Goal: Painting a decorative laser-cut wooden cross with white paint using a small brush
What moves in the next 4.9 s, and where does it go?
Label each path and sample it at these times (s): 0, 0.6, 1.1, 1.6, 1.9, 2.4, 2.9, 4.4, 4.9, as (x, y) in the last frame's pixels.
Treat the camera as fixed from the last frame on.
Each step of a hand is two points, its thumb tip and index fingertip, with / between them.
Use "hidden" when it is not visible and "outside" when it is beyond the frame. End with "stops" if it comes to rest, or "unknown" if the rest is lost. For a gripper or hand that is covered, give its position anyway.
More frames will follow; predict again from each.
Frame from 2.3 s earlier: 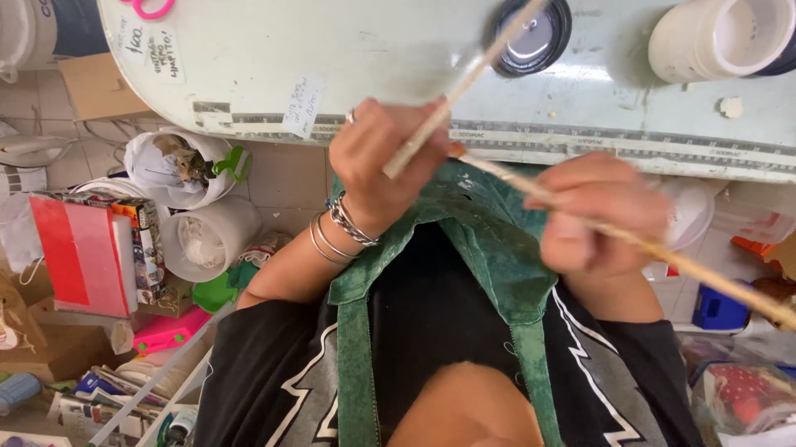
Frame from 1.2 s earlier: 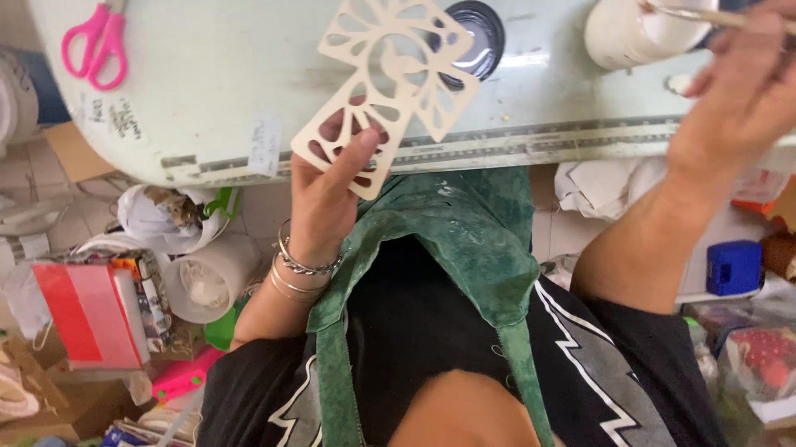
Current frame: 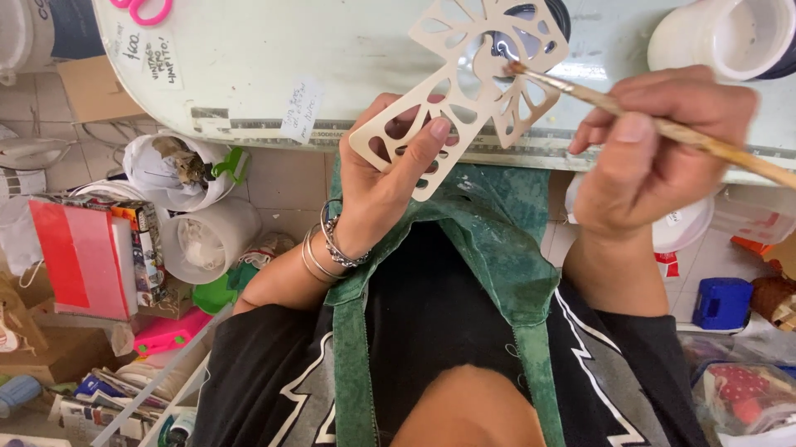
laser-cut wooden cross: (466, 84) (470, 87) (471, 88) (465, 82) (462, 80) (475, 81) (478, 81) (494, 84) (493, 81)
wooden-handled paintbrush: (665, 129) (659, 139) (654, 133) (647, 174) (637, 194) (629, 163) (641, 163) (621, 195) (607, 202)
left hand: (439, 126)/(443, 106) (442, 130)/(443, 122) (445, 132)/(446, 119) (439, 125)/(440, 117) (439, 121)/(441, 100) (444, 126)/(445, 103) (450, 129)/(439, 125) (404, 104)/(420, 115) (410, 103)/(426, 113)
right hand: (623, 111)/(613, 104) (629, 118)/(596, 120) (611, 116)/(590, 113) (585, 150)/(561, 161) (578, 161)/(563, 164) (581, 142)/(575, 131) (584, 136)/(561, 136) (549, 161)/(533, 169) (534, 158)/(515, 171)

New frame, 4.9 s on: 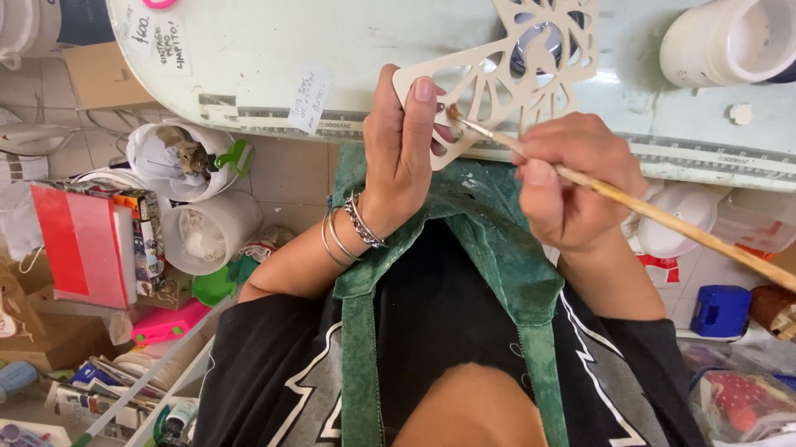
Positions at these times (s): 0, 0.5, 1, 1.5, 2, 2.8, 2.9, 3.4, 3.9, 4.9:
laser-cut wooden cross: (507, 70) (520, 50) (526, 48) (517, 37) (522, 32) (493, 21) (504, 14) (499, 15) (494, 32) (493, 28)
wooden-handled paintbrush: (619, 196) (584, 198) (622, 196) (653, 169) (667, 174) outside outside hidden hidden (652, 171)
left hand: (423, 90)/(437, 102) (468, 116)/(456, 113) (469, 126)/(454, 121) (451, 116)/(445, 117) (452, 118)/(444, 121) (436, 103)/(431, 103) (441, 103)/(431, 102) (440, 105)/(427, 109) (434, 113)/(428, 112) (437, 106)/(431, 102)
right hand: (546, 150)/(526, 163) (535, 132)/(523, 134) (537, 146)/(520, 142) (585, 135)/(562, 140) (593, 142)/(572, 155) outside outside outside outside/(790, 119) (603, 150)/(577, 153)

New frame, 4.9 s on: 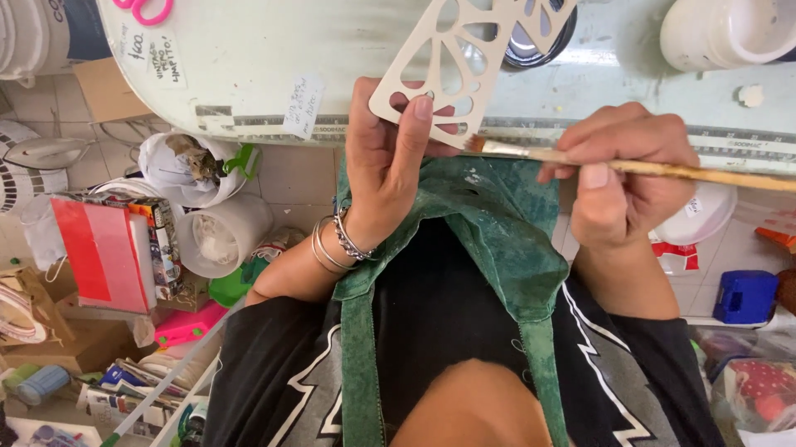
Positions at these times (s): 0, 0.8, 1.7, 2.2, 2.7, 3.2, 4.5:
laser-cut wooden cross: (473, 30) (480, 30) (485, 19) (484, 19) (486, 18) (486, 21) (477, 29)
wooden-handled paintbrush: (647, 168) (663, 153) (693, 136) (708, 156) (737, 107) (758, 101) (781, 80)
left hand: (420, 112)/(416, 107) (426, 119)/(427, 104) (427, 122)/(425, 111) (427, 120)/(423, 110) (427, 125)/(424, 117) (427, 127)/(421, 117) (416, 132)/(410, 126)
right hand: (596, 148)/(569, 151) (618, 132)/(603, 116) (665, 122)/(638, 109) (657, 119)/(619, 121) (711, 82)/(697, 62) (745, 88)/(703, 68) (766, 65)/(748, 45)

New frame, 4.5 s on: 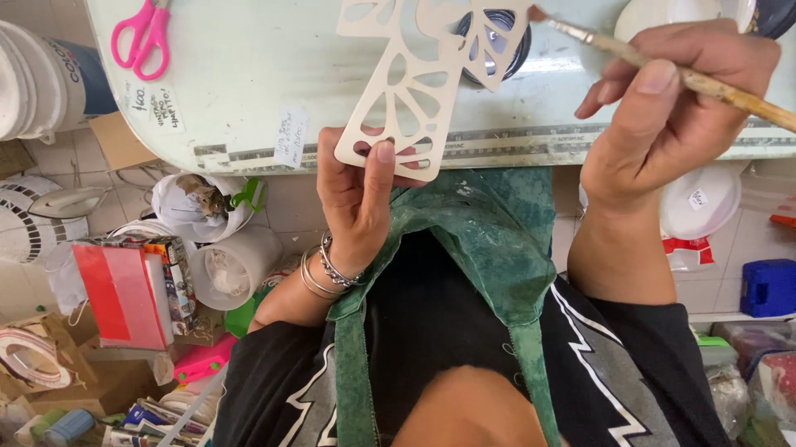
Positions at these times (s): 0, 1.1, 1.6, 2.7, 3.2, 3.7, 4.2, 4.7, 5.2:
laser-cut wooden cross: (423, 57) (431, 58) (439, 61) (443, 66) (447, 72) (428, 59) (446, 81) (462, 69) (476, 71)
wooden-handled paintbrush: (684, 77) (675, 89) (722, 33) (694, 51) outside (763, 129) (714, 156) (752, 171) (729, 154)
left hand: (380, 152)/(376, 147) (388, 155)/(384, 147) (392, 157)/(388, 150) (393, 161)/(386, 159) (398, 162)/(390, 166) (383, 149)/(373, 161) (394, 147)/(386, 153) (414, 134)/(413, 133) (420, 140)/(414, 142)
right hand: (664, 66)/(655, 48) (640, 56)/(634, 47) (683, 18)/(663, 15) (665, 40)/(635, 40) outside unknown

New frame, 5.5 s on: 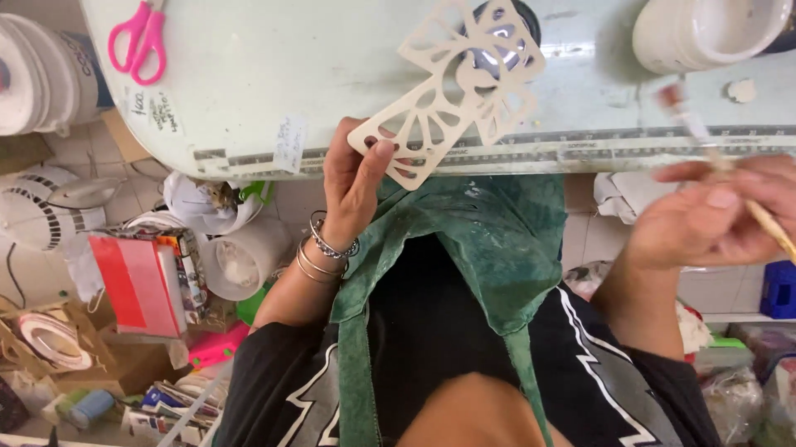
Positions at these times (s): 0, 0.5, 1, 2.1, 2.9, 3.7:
laser-cut wooden cross: (453, 94) (442, 95) (442, 94) (454, 114) (468, 128) (400, 127)
wooden-handled paintbrush: (746, 199) (616, 134) (638, 136) (652, 35) (668, 138) (676, 108)
left hand: (384, 146)/(389, 145) (371, 139)/(377, 143) (373, 137)/(380, 143) (383, 147)/(387, 150) (408, 174)/(403, 168) (354, 132)/(383, 151)
right hand: (737, 184)/(740, 181) (547, 96)/(545, 91) (575, 103)/(574, 106) (599, 31)/(583, 15) (616, 106)/(614, 111) (641, 82)/(651, 76)

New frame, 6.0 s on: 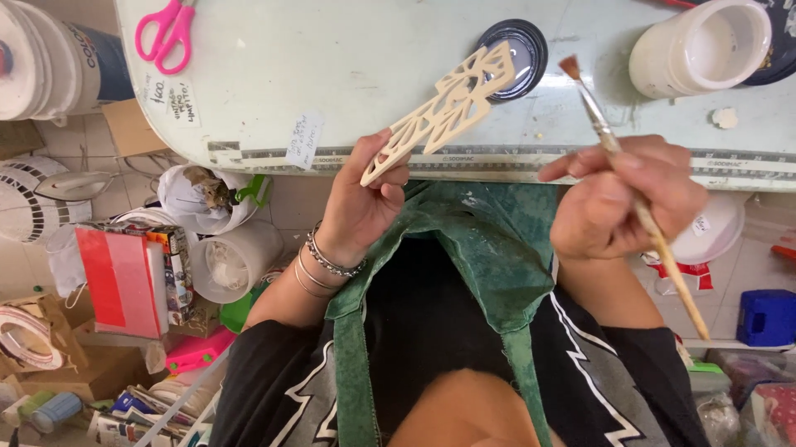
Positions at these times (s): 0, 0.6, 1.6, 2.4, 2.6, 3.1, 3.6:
laser-cut wooden cross: (443, 112) (454, 112) (462, 92) (473, 88) (484, 85) (496, 85) (496, 86)
wooden-handled paintbrush: (637, 201) (574, 209) (613, 202) (588, 217) (559, 213) (600, 218) (575, 242)
left hand: (389, 131)/(394, 145) (391, 128)/(395, 150) (394, 127)/(403, 138) (407, 130)/(420, 147) (415, 137)/(429, 155) (429, 132)/(446, 144) (430, 133)/(447, 138)
right hand: (612, 178)/(625, 162) (537, 170)/(545, 164) (568, 168)/(576, 160) (540, 184)/(547, 176) (520, 183)/(529, 177) (536, 191)/(537, 185) (519, 208)/(514, 203)

